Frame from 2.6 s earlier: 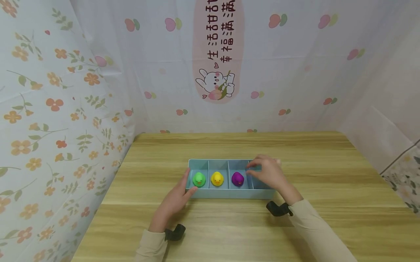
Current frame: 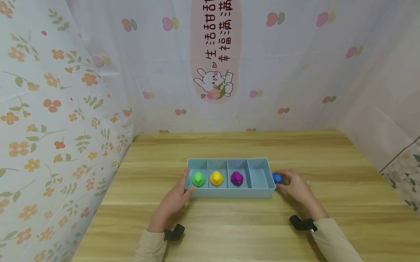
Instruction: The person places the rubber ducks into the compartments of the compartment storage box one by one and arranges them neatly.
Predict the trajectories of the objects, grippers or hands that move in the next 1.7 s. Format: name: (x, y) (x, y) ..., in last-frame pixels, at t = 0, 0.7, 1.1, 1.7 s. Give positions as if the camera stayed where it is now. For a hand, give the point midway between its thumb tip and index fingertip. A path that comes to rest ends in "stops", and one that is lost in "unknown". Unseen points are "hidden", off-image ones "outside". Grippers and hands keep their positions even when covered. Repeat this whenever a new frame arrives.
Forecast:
blue rubber duck: (278, 178) (278, 173) (275, 166) (262, 168)
right hand: (278, 179) (281, 173) (278, 167) (264, 169)

